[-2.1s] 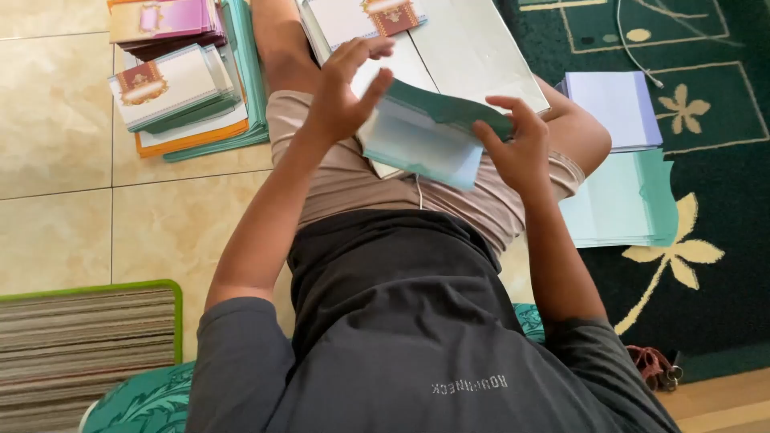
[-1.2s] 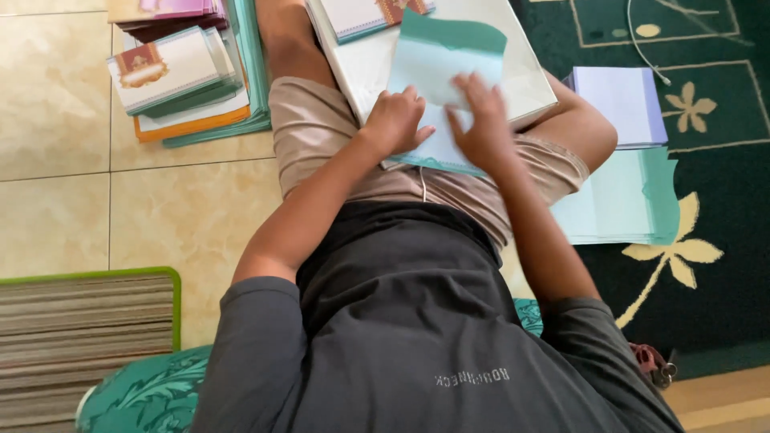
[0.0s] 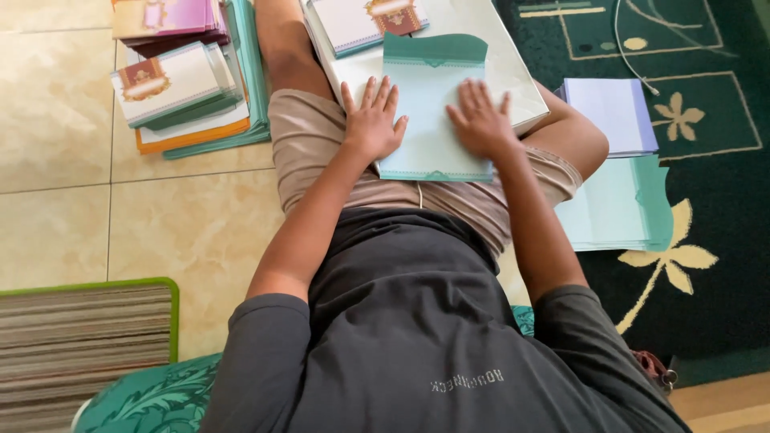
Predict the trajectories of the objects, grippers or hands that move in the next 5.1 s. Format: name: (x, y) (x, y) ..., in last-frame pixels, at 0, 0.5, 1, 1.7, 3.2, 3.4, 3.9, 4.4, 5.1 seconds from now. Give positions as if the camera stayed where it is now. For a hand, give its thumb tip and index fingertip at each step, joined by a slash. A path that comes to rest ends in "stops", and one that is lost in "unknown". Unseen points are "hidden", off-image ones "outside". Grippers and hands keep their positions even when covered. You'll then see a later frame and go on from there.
teal and white folding invitation card: (434, 108) (432, 111) (433, 127) (439, 139) (431, 120) (435, 123) (442, 134) (648, 218) (610, 196)
left hand: (404, 116)/(392, 86) (445, 140)/(445, 109) (413, 123)/(401, 89) (447, 119)/(445, 88) (423, 131)/(419, 102) (427, 136)/(426, 108) (433, 139)/(437, 115) (425, 125)/(430, 113) (425, 132)/(429, 108)
right hand: (451, 108)/(465, 81) (466, 111)/(485, 82) (424, 139)/(436, 113) (450, 89)/(458, 64) (426, 111)/(444, 82) (447, 158)/(452, 128) (485, 159)/(491, 139) (623, 259)/(639, 258) (592, 231)/(608, 224)

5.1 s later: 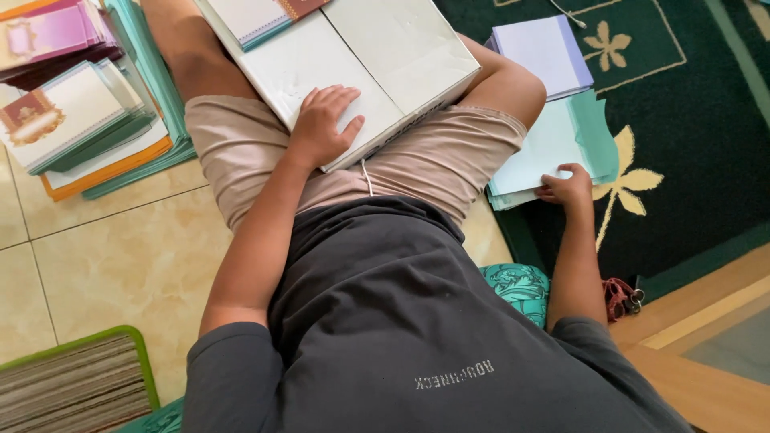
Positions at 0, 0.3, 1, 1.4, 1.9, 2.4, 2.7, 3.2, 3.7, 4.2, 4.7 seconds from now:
teal and white folding invitation card: (267, 14) (267, 14) (276, 11) (365, 67) (359, 124) (375, 91) (371, 79) (354, 97) (359, 97) stops
left hand: (359, 119)/(358, 92) (353, 111)/(351, 86) (264, 34)/(264, 46) (320, 73)/(330, 60) (272, 87)/(321, 82) (373, 134)/(367, 95) (380, 125)/(365, 85) (347, 100)/(332, 68) (332, 85)/(312, 53) (344, 77)/(342, 51) (333, 65)/(315, 34)
right hand: (544, 179)/(558, 169) (535, 172)/(558, 163) (559, 139)/(577, 124) (431, 137)/(444, 94) (409, 85)/(416, 66) (418, 18)/(439, 6) (390, 73)/(391, 40) (367, 130)/(367, 92) (356, 98)/(348, 67) (344, 62)/(356, 25) (350, 73)/(366, 36)

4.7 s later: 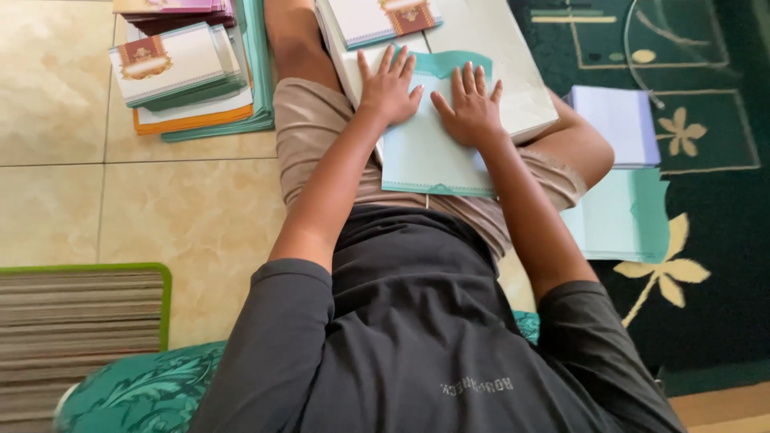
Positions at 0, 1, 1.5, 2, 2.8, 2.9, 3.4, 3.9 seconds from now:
left hand: (420, 85)/(411, 55) (420, 89)/(410, 58) (446, 170)/(446, 139) (416, 128)/(409, 99) (449, 127)/(453, 101) (427, 100)/(421, 69) (403, 85)/(392, 54) (463, 148)/(457, 107)
right hand: (435, 95)/(457, 68) (461, 135)/(474, 109) (458, 125)/(468, 101) (417, 155)/(421, 121) (464, 87)/(480, 61) (465, 87)/(480, 61) (420, 92)/(430, 65) (462, 82)/(476, 56)

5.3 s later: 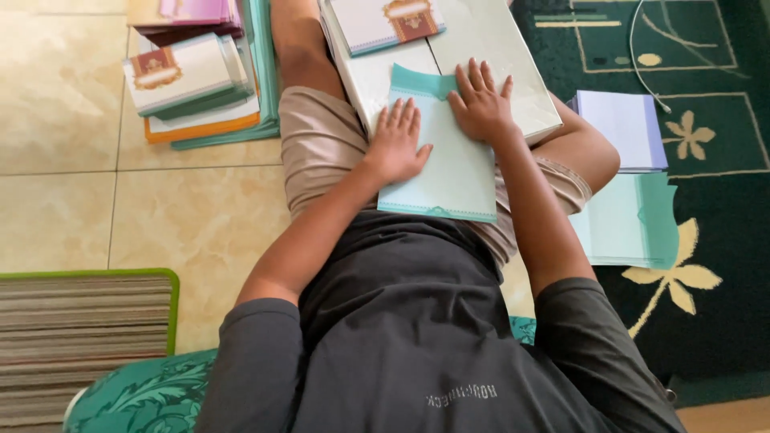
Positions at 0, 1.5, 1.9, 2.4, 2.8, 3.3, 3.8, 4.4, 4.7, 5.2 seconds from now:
teal and white folding invitation card: (439, 144) (436, 143) (625, 153) (625, 227) (624, 230) (606, 211) stops
teal and white folding invitation card: (389, 20) (389, 20) (389, 20) (389, 20) (389, 20) (389, 20) (389, 20) (389, 30) (454, 98) (464, 123)
left hand: (429, 143)/(416, 107) (400, 107)/(388, 74) (399, 100)/(390, 80) (397, 98)/(389, 80) (395, 100)/(387, 80) (394, 100)/(386, 80) (396, 99)/(383, 78) (373, 52)/(364, 43) (401, 84)/(403, 86) (399, 88)/(409, 86)
right hand: (451, 93)/(458, 67) (476, 152)/(497, 140) (643, 194)/(661, 182) (617, 264)/(639, 273) (624, 275)/(641, 283) (598, 243)/(621, 251) (589, 242)/(618, 242) (621, 197)/(639, 188) (539, 176)/(551, 154) (471, 128)/(492, 93)

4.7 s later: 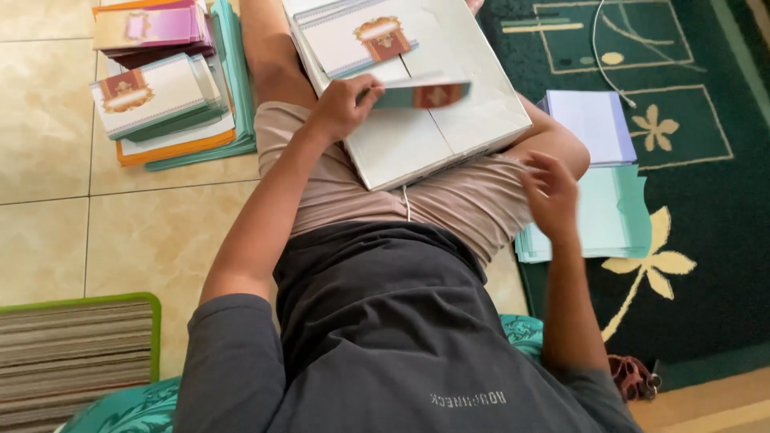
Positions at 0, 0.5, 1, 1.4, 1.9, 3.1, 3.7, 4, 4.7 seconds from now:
teal and white folding invitation card: (416, 94) (421, 112) (425, 119) (446, 119) (416, 122) (398, 132) (396, 140) (392, 146) (405, 138)
left hand: (380, 92)/(382, 94) (378, 96)/(388, 94) (367, 99)/(378, 79) (371, 87)/(339, 25) (423, 183)/(413, 140) (396, 160)/(378, 122) (402, 140)/(392, 107) (390, 108)/(367, 78) (379, 130)/(355, 97)
right hand: (519, 176)/(529, 154) (451, 131)/(469, 97) (463, 107)/(473, 85) (454, 99)/(476, 85) (418, 145)/(417, 126) (396, 140)/(411, 111) (394, 100)/(409, 73) (401, 101)/(410, 77) (406, 92)/(413, 66)

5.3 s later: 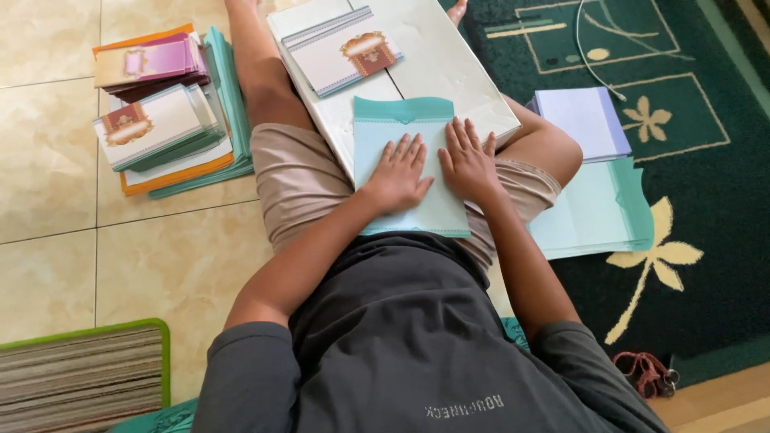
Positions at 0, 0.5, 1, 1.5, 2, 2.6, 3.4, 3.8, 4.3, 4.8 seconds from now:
teal and white folding invitation card: (408, 167) (411, 171) (413, 170) (410, 171) (410, 167) (412, 167) (417, 161) (412, 163) (482, 154) (611, 234)
left hand: (432, 181)/(423, 147) (398, 140)/(381, 110) (406, 139)/(387, 111) (389, 135)/(369, 107) (425, 203)/(400, 164) (396, 135)/(384, 110) (398, 145)/(375, 110) (403, 145)/(378, 109) (394, 132)/(373, 112) (398, 139)/(375, 110)
right hand: (440, 150)/(449, 125) (403, 156)/(411, 131) (424, 119)/(436, 95) (423, 120)/(433, 95) (421, 120)/(432, 96) (404, 165)/(412, 135) (418, 139)/(431, 112) (452, 188)/(453, 163) (523, 184)/(529, 156) (613, 268)/(633, 279)

